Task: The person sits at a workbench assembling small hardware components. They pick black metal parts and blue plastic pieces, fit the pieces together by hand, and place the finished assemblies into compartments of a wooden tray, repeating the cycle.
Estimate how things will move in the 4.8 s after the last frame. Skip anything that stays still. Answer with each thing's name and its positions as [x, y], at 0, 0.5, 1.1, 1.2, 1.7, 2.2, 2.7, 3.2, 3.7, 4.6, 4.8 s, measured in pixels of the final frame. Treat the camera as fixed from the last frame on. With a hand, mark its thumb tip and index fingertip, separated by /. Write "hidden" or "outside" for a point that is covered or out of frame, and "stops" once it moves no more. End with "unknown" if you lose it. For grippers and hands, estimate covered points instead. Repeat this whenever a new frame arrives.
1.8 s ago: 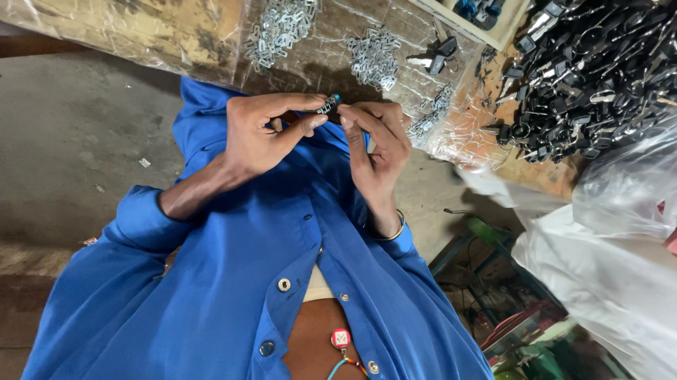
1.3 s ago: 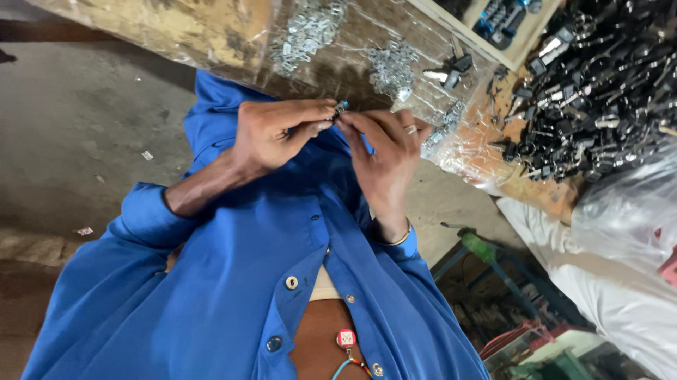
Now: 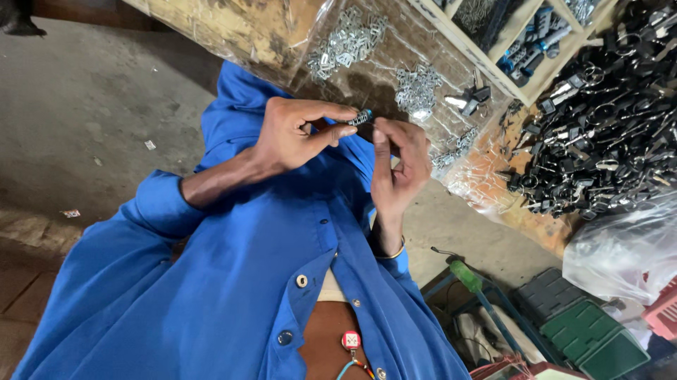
small metal lock cylinder with blue cap: [361, 117] [375, 130] [382, 132] stops
left hand: [348, 130]/[352, 111] [354, 143]/[362, 135] [367, 140]/[373, 127] [368, 141]/[372, 126] [364, 142]/[369, 126] [367, 141]/[373, 125] [367, 141]/[371, 125] [366, 142]/[371, 125] [360, 140]/[368, 128] [370, 140]/[371, 125] [368, 142]/[371, 127]
right hand: [376, 135]/[384, 124] [377, 151]/[387, 145] [399, 168]/[409, 166] [395, 163]/[405, 160] [391, 147]/[403, 143] [403, 144]/[428, 131] [395, 158]/[407, 150] [381, 145]/[391, 140] [379, 143]/[394, 140] [384, 160]/[390, 156] [382, 145]/[396, 137]

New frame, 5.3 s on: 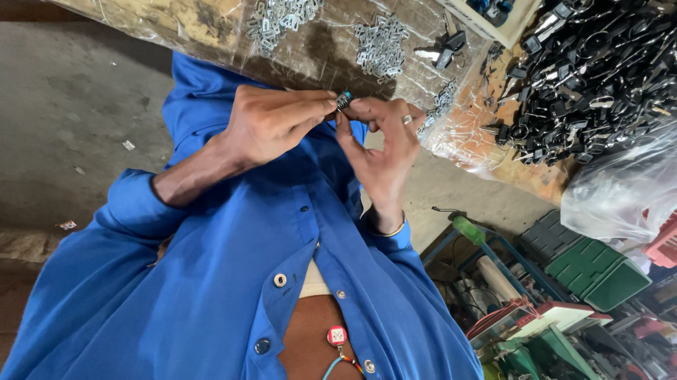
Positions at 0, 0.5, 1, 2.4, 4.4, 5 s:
small metal lock cylinder with blue cap: [343, 100] [343, 130] [342, 121] hidden hidden hidden
pair of black-headed keys: [446, 50] [446, 50] [412, 122] hidden hidden hidden
left hand: [319, 115]/[328, 105] [339, 134]/[347, 121] [333, 120]/[346, 110] [350, 128]/[352, 103] outside outside
right hand: [339, 119]/[358, 104] [399, 83]/[429, 60] [408, 130]/[421, 115] [521, 129]/[542, 119] outside outside

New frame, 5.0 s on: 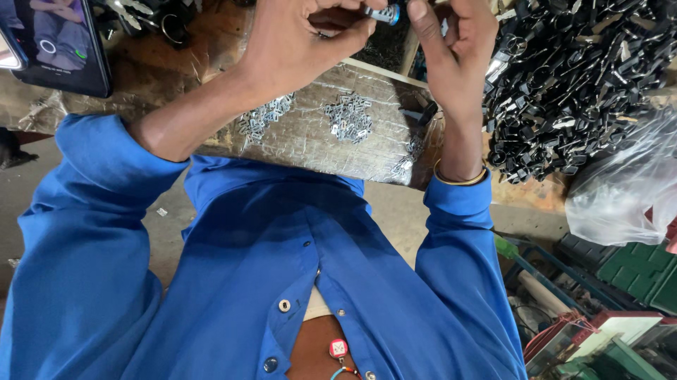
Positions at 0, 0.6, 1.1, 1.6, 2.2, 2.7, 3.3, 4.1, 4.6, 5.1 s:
left hand: [372, 24]/outside [373, 26]/[369, 9] [378, 33]/[375, 5] stops
right hand: outside [397, 3]/[410, 6] [408, 4]/outside [397, 10]/outside [381, 24]/[385, 1] [391, 25]/[395, 15] [400, 17]/[400, 5] [386, 18]/[393, 9] [379, 21]/[387, 8] [402, 12]/outside

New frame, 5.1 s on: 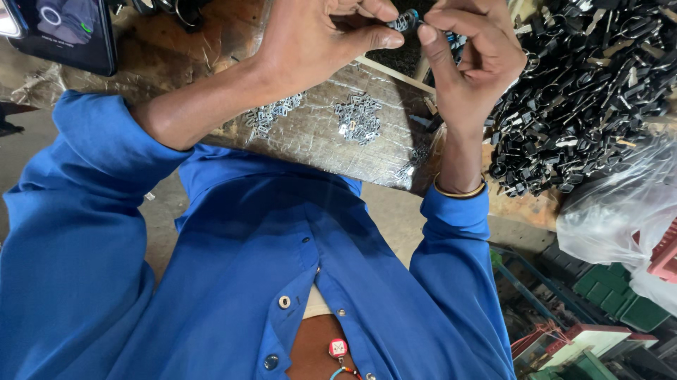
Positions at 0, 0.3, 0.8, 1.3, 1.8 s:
right hand: [423, 24]/[435, 13] [417, 25]/[425, 20] [415, 23]/[421, 17] [418, 25]/[426, 19] [409, 29]/[417, 23]

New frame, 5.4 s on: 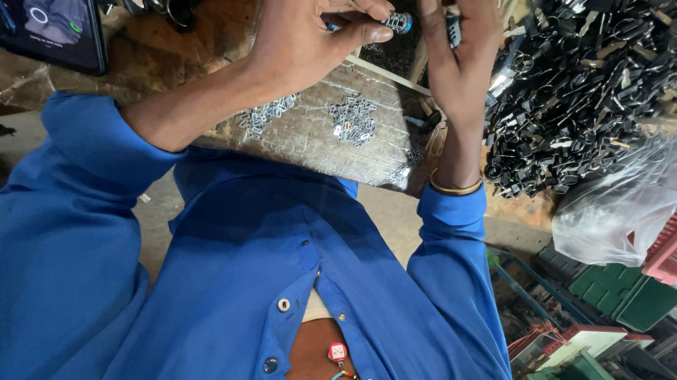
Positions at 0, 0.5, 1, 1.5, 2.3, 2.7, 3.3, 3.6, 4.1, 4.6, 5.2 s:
small metal lock cylinder with blue cap: [397, 22] [394, 21] [390, 23] [391, 22] [397, 18] [358, 52] [313, 92] [267, 143] [308, 177] [313, 175] [305, 173]
right hand: [422, 1]/outside [411, 18]/[417, 12] [408, 21]/[412, 16] [403, 21]/[404, 11] [437, 12]/[439, 1] [421, 136]/[435, 121] [319, 163]/[331, 145] [281, 168]/[296, 137] [332, 191]/[336, 187] [324, 183]/[336, 175] [321, 192]/[342, 169]

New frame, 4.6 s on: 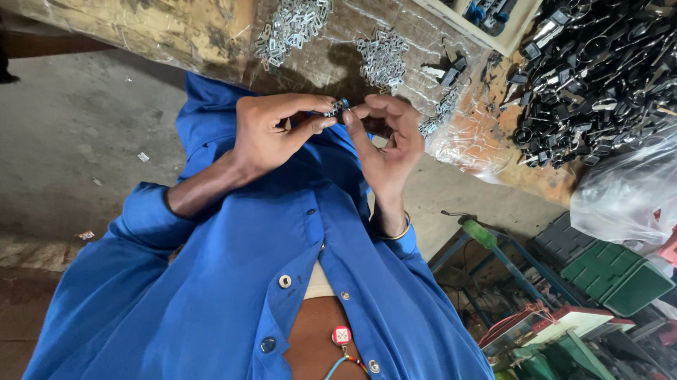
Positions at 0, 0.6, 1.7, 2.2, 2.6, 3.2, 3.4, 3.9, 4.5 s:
small metal lock cylinder with blue cap: [336, 108] [327, 104] [326, 99] [325, 101] [264, 88] [274, 92] [284, 99] [300, 103] [306, 99]
left hand: [328, 121]/[326, 104] [317, 115]/[315, 100] [320, 113]/[313, 95] [311, 115]/[311, 100] [260, 103]/[247, 92] [272, 108]/[261, 93] [280, 113]/[270, 97] [297, 117]/[287, 99] [294, 117]/[291, 101]
right hand: [348, 117]/[364, 108] [343, 129]/[371, 101] [342, 110]/[345, 104] [328, 115]/[338, 106] [294, 92]/[302, 66] [308, 124]/[316, 97] [321, 128]/[324, 123] [317, 113]/[318, 102] [304, 113]/[311, 101]

